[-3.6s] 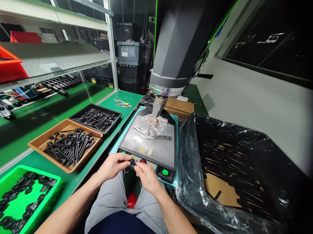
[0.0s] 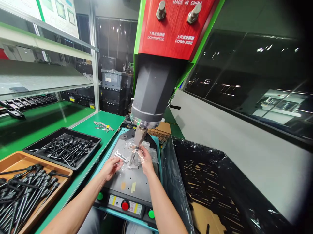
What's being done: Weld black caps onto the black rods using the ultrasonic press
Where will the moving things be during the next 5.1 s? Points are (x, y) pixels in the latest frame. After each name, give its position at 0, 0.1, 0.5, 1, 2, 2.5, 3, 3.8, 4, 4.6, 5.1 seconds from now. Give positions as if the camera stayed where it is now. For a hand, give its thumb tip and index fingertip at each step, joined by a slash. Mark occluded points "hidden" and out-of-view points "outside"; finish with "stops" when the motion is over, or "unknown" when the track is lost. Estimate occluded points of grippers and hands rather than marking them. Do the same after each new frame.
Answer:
black plastic rod: (133, 157) (133, 157) (133, 157) (133, 157) (133, 157) (133, 158) (134, 156) (141, 194) (136, 196) (125, 194) (117, 194)
small black cap: (136, 148) hidden hidden hidden hidden hidden hidden (138, 191) (135, 193) (124, 191) (118, 188)
left hand: (121, 158)/(119, 159) (120, 158)/(119, 159) (103, 177)/(98, 172) (100, 193)/(96, 184) (121, 168)/(118, 166) (127, 162)/(124, 162) (126, 159)/(124, 159) (120, 170)/(116, 166) (126, 191)/(126, 178) (117, 201)/(121, 192) (113, 196)/(117, 193)
right hand: (139, 152)/(140, 148) (141, 159)/(141, 155) (152, 205)/(152, 203) (155, 214)/(163, 206) (145, 180)/(144, 176) (140, 156)/(140, 149) (135, 148)/(135, 146) (135, 194)/(138, 191) (131, 196)/(134, 192) (118, 203)/(126, 190) (120, 203)/(124, 197)

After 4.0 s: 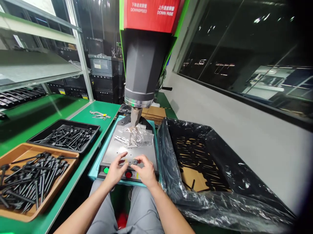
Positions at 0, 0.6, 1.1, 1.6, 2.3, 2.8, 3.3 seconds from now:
black plastic rod: (136, 164) (127, 163) (121, 164) hidden hidden hidden hidden
small black cap: (135, 161) (126, 161) (121, 160) hidden hidden hidden hidden
brown tray of rods: (34, 177) (34, 177) (34, 177) (34, 177) (39, 179) (40, 178) (50, 176)
left hand: (128, 162)/(127, 153) (121, 168)/(124, 162) (118, 166)/(121, 164) (83, 133)/(81, 138) outside outside outside
right hand: (132, 164)/(135, 161) (122, 168)/(127, 159) (124, 169)/(126, 164) (131, 173)/(134, 166) (69, 169)/(75, 173) (74, 162)/(79, 167) (82, 146)/(85, 145)

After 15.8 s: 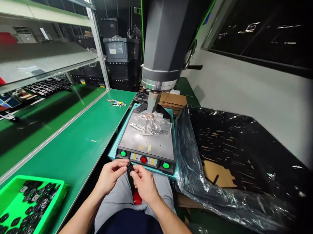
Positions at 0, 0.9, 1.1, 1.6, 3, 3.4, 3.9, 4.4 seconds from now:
clear plastic film: (151, 124) (151, 124) (151, 124) (152, 123) (150, 122) (152, 122) (154, 123) (158, 122)
small black cap: (130, 167) (151, 157) (167, 149) (148, 150) hidden hidden hidden hidden
black plastic rod: (133, 172) (156, 176) (168, 167) (150, 167) (149, 125) stops
left hand: (126, 167)/(127, 166) (142, 152)/(142, 149) (136, 131)/(132, 129) (136, 123)/(135, 123) (137, 114)/(140, 113) (141, 116)/(142, 116) (136, 114)/(140, 117) (142, 105)/(143, 107)
right hand: (132, 172)/(130, 170) (154, 156)/(150, 154) (168, 147)/(165, 147) (149, 149)/(147, 148) (150, 115)/(149, 115) (156, 114)/(157, 112) (164, 122)/(162, 122) (180, 118)/(175, 119)

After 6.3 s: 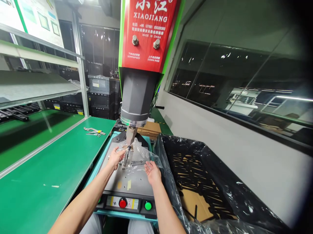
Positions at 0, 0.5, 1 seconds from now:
left hand: (126, 149)/(119, 147) (123, 152)/(118, 151) (100, 193)/(91, 183)
right hand: (152, 160)/(151, 161) (156, 182)/(154, 184) (150, 207)/(160, 200)

